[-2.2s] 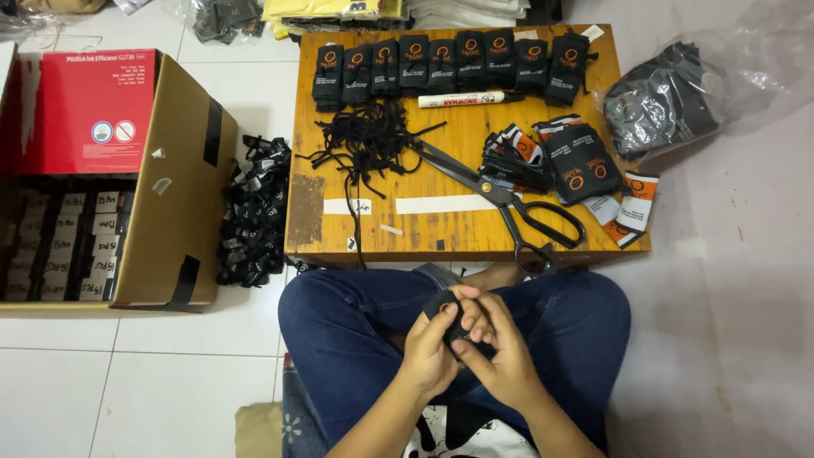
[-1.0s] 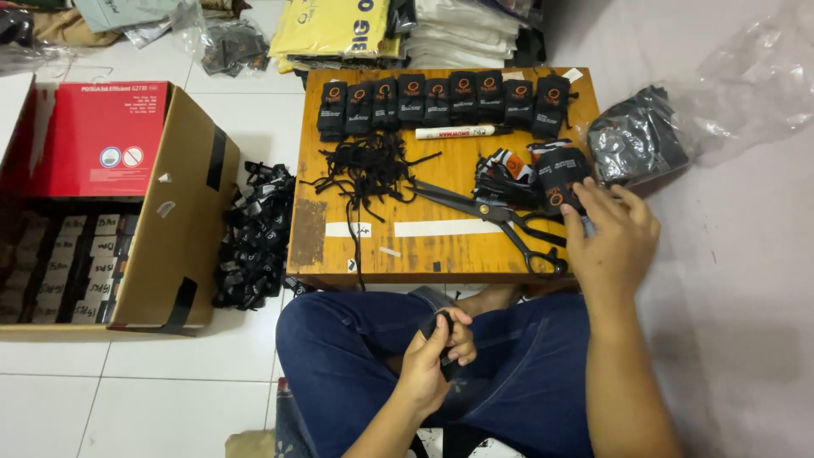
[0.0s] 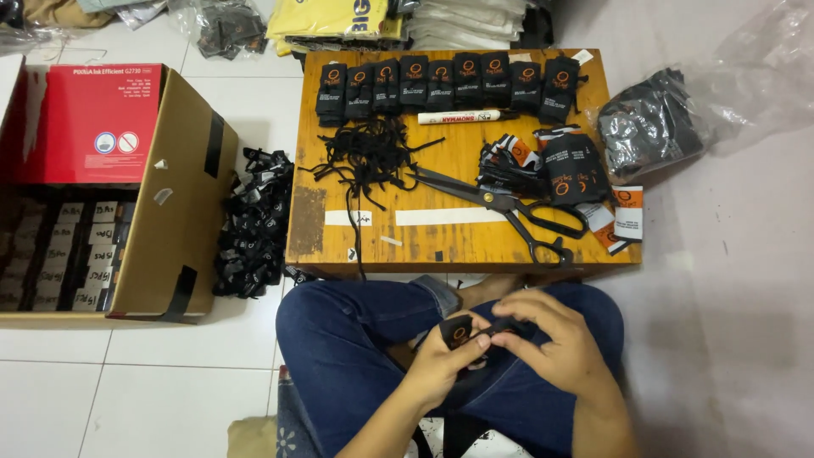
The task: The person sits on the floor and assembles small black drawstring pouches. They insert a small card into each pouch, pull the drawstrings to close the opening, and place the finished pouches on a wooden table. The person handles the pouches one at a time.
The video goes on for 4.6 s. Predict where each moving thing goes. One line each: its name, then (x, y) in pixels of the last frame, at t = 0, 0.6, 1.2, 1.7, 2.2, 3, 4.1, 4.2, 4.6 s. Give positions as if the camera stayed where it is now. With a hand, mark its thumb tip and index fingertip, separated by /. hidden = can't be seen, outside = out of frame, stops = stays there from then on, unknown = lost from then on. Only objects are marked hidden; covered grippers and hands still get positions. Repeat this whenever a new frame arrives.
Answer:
black label with orange logo: (504, 327) (491, 333) (467, 352) hidden hidden hidden hidden hidden hidden
left hand: (487, 340)/(489, 333) (468, 320)/(480, 321) (445, 324)/(477, 310) (460, 326)/(488, 316) (460, 327)/(487, 309) (452, 323)/(480, 305) (443, 321)/(473, 304) (442, 320)/(472, 304) (422, 303)/(460, 291)
right hand: (497, 342)/(498, 312) (505, 324)/(513, 314) (466, 335)/(473, 304) (468, 336)/(469, 320) (458, 338)/(462, 318) (460, 342)/(463, 331) stops

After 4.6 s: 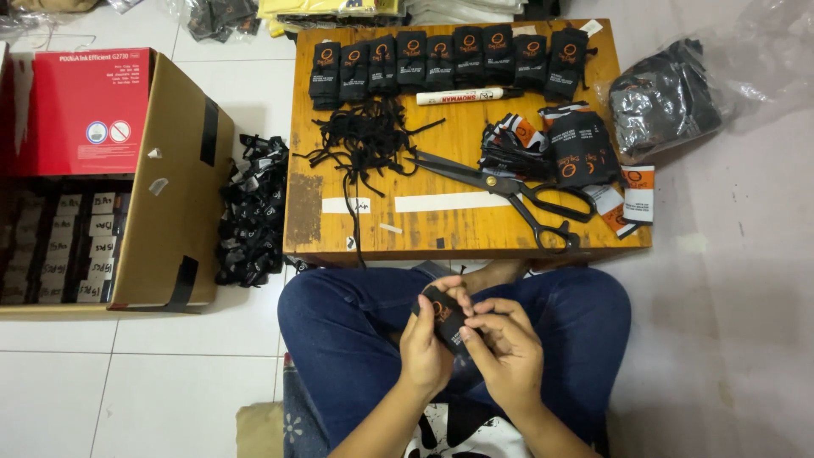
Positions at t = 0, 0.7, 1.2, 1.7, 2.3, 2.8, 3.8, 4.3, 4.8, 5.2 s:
stack of black fabric labels: (446, 321) (434, 313) (431, 316) (430, 313) (471, 340) (468, 327) (471, 338) (468, 328) (465, 323) (451, 322)
black label with orange logo: (567, 151) (567, 151) (567, 151) (556, 173) (500, 338) (502, 322) (479, 347) hidden hidden hidden
left hand: (420, 294)/(460, 279) (445, 299)/(441, 267) (426, 291)/(451, 280) (430, 288)/(453, 281) (511, 348)/(499, 339) (484, 320)/(491, 323) (473, 320)/(505, 305) (451, 308)/(499, 299) (452, 307)/(499, 303) (420, 290)/(470, 287)
right hand: (464, 335)/(467, 323) (459, 339)/(463, 328) (573, 176)/(593, 145) (571, 210)/(581, 196) (521, 347)/(508, 337) (511, 323)/(508, 317) (473, 325)/(485, 314) (475, 326)/(479, 314) (474, 328)/(476, 312) (473, 336)/(475, 326)

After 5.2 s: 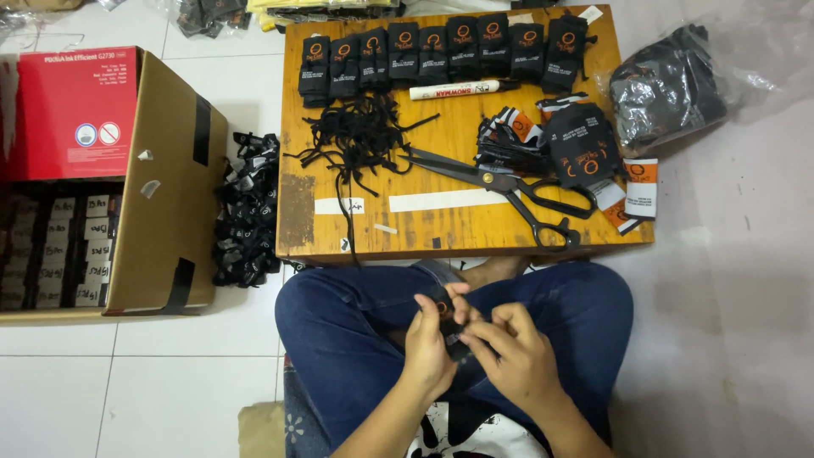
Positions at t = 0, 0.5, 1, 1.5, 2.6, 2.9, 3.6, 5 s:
black label with orange logo: (582, 148) (582, 148) (563, 163) (496, 339) (486, 346) (467, 346) (468, 341) hidden
left hand: (415, 293)/(466, 288) (442, 295)/(461, 295) (460, 306)/(467, 299) (493, 352)/(492, 312) (435, 298)/(480, 298) (423, 313)/(486, 298) (453, 310)/(491, 303) (408, 288)/(434, 285)
right hand: (470, 338)/(472, 328) (601, 180)/(624, 150) (582, 198)/(591, 182) (507, 340)/(482, 307) (480, 327)/(475, 319) (463, 322)/(468, 313) (463, 321)/(491, 316) (458, 365)/(478, 327)

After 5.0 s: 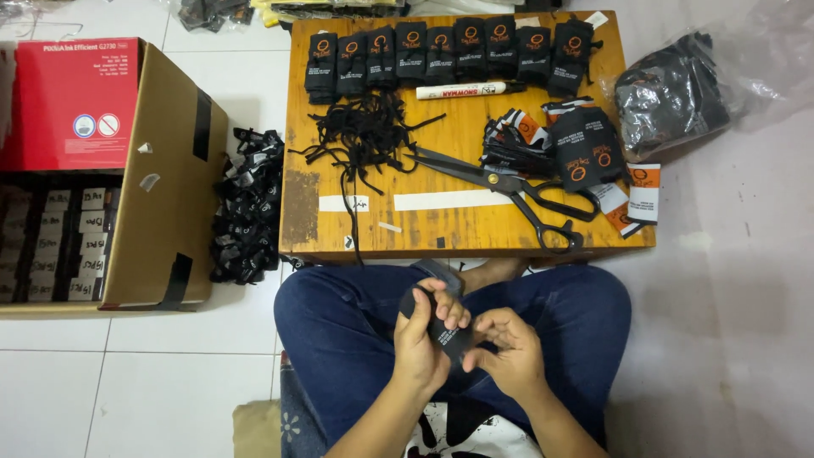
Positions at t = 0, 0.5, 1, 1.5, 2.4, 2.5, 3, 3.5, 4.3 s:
stack of black fabric labels: (438, 326) (437, 320) (440, 321) (443, 322) (441, 318) (440, 318) (442, 322) (438, 312) (431, 202)
left hand: (414, 289)/(440, 286) (437, 293)/(451, 284) (437, 298)/(454, 279) (446, 301)/(461, 284) (429, 289)/(455, 278) (422, 287)/(447, 279) (427, 287)/(448, 279) (418, 280)/(437, 276) (428, 155)/(451, 155)
right hand: (461, 367)/(481, 330) (462, 350)/(481, 326) (469, 363)/(481, 322) (461, 337)/(471, 311) (466, 344)/(481, 320) (464, 346)/(482, 324) (467, 344)/(481, 322) (455, 332)/(469, 316) (588, 178)/(606, 185)

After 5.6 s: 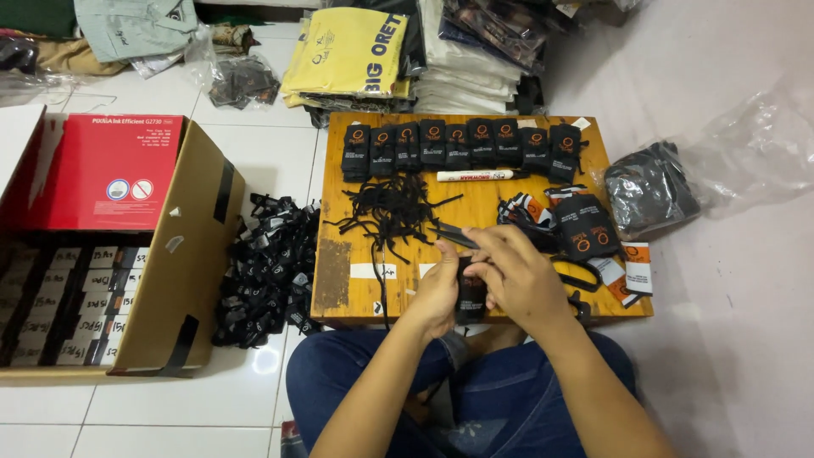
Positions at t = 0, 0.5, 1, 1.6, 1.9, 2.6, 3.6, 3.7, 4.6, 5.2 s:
stack of black fabric labels: (468, 290) (467, 294) (468, 296) (466, 285) (459, 284) (461, 284) (477, 292) (476, 291) (469, 285) (484, 283)
black label with orange logo: (575, 228) (575, 228) (575, 228) (575, 228) (575, 228) (583, 231) (508, 280) (486, 367) (462, 348) (534, 293)
left hand: (441, 234)/(489, 258) (434, 234)/(485, 265) (436, 238)/(484, 270) (416, 234)/(491, 253) (460, 244)/(483, 238) (461, 242)/(489, 243) (494, 267)/(512, 269) (496, 265)/(511, 269) (473, 243)/(495, 250) (508, 293)/(504, 283)
right hand: (464, 261)/(462, 234) (468, 274)/(461, 237) (461, 276)/(457, 239) (451, 323)/(456, 288) (476, 331)/(479, 309) (601, 250)/(603, 246) (511, 294)/(508, 290) (505, 286)/(503, 282) (488, 364)/(465, 375) (512, 295)/(519, 275)

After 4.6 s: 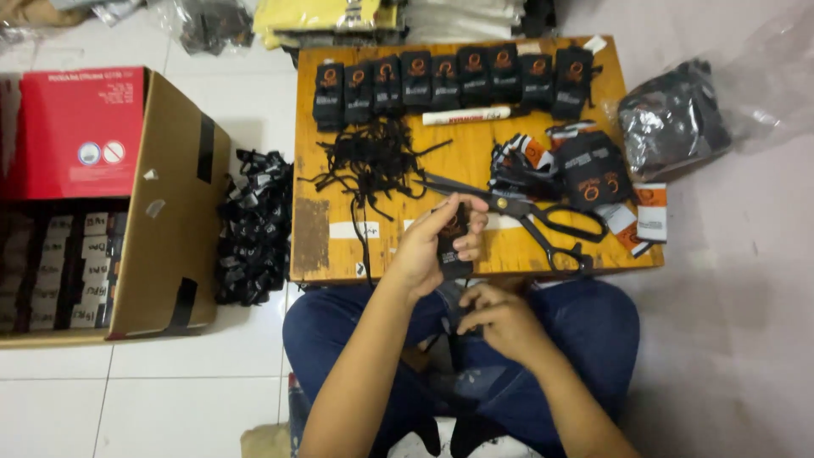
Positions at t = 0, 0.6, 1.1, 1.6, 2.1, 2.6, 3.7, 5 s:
stack of black fabric labels: (454, 242) (471, 238) (457, 241) (463, 253) (461, 246) (449, 234) (446, 238) (453, 233)
black label with orange logo: (455, 305) (522, 250) (490, 265) (468, 255) hidden hidden hidden hidden
left hand: (455, 194)/(483, 201) (498, 248)/(493, 237) (459, 197)/(486, 220) (431, 190)/(490, 217) (459, 200)/(494, 202) (427, 182)/(473, 188) (442, 196)/(472, 184) (432, 190)/(470, 180)
right hand: (484, 320)/(460, 332) (500, 251)/(507, 228) (512, 252)/(521, 250) (464, 221)/(468, 218) (478, 221)/(487, 211) (439, 271)/(445, 250) (460, 252)/(482, 218) (467, 246)/(484, 205)

